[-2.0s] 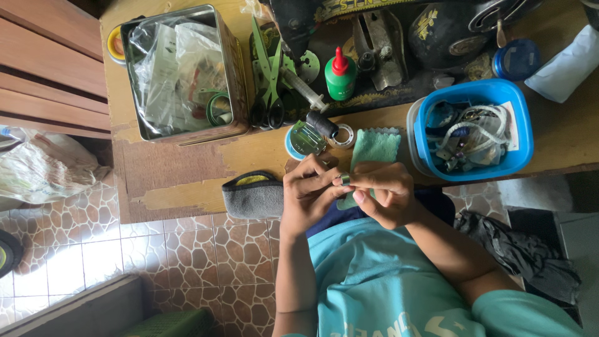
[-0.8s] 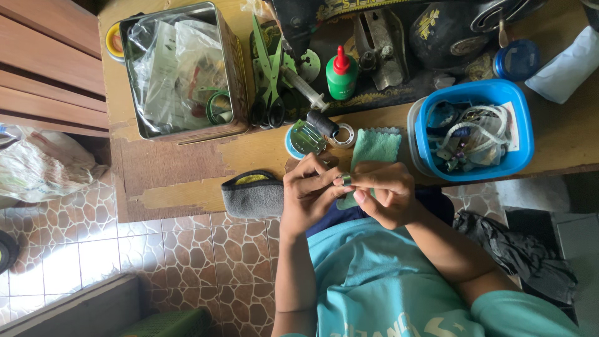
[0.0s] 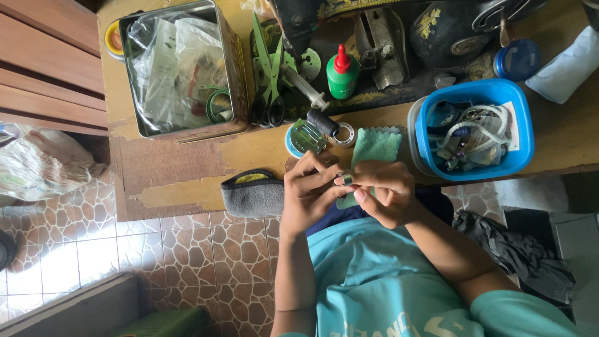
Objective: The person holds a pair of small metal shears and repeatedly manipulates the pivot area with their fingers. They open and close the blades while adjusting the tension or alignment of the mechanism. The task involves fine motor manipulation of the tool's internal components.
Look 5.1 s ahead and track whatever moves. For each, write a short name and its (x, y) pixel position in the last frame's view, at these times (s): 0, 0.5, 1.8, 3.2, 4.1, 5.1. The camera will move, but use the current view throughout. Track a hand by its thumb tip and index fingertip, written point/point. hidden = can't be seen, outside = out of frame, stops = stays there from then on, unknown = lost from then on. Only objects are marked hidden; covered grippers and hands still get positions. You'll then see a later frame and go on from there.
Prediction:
small metal thread snips: (343, 179) (344, 179) (340, 177) (342, 175) (324, 172) (318, 164)
left hand: (352, 189)/(346, 169) (354, 190)/(345, 166) (351, 192)/(340, 168) (349, 182)/(339, 161) (343, 179)/(336, 163) (341, 170)/(279, 138)
right hand: (359, 189)/(343, 178) (361, 190)/(347, 181) (364, 187)/(350, 174) (352, 188)/(350, 168) (344, 187)/(337, 188) (343, 188)/(334, 187)

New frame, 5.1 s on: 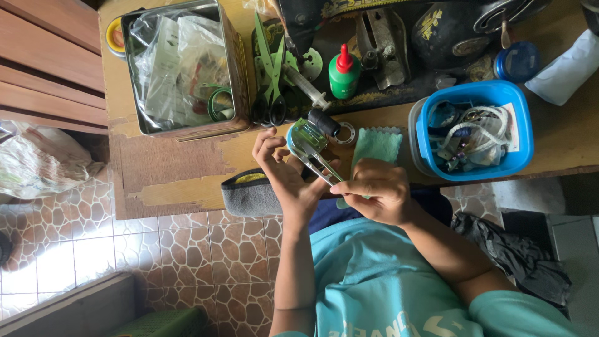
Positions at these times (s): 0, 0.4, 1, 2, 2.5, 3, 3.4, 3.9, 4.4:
left hand: (340, 169)/(279, 137) (338, 169)/(275, 133) (333, 165)/(288, 144) (334, 166)/(325, 151) (333, 166)/(322, 148) (332, 166)/(331, 147) (333, 168)/(333, 150) stops
right hand: (343, 187)/(334, 186) (341, 188)/(330, 187) (338, 192)/(327, 189) (341, 191)/(329, 189) (341, 184)/(338, 160) (347, 175)/(345, 153) (348, 176)/(346, 152) (348, 174)/(346, 157) (350, 176)/(347, 162)

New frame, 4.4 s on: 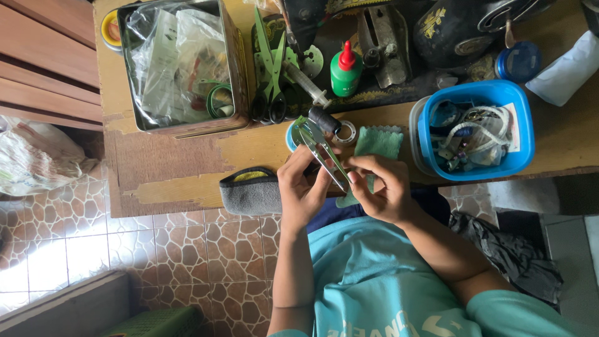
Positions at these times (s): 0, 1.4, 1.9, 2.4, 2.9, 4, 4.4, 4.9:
small metal thread snips: (324, 156) (334, 156) (332, 158) (331, 158) (330, 158) (318, 158) (316, 163) (414, 150)
left hand: (331, 163)/(332, 152) (342, 171)/(339, 150) (342, 173)/(336, 155) (341, 171)/(336, 153) (342, 170)/(337, 154) (319, 155)/(318, 155) (314, 163)/(316, 161) (420, 164)/(413, 160)
right hand: (351, 174)/(349, 160) (339, 175)/(342, 170) (339, 180)/(339, 169) (340, 174)/(337, 164) (344, 175)/(338, 166) (347, 167)/(342, 168) (348, 175)/(341, 157) (439, 168)/(447, 143)

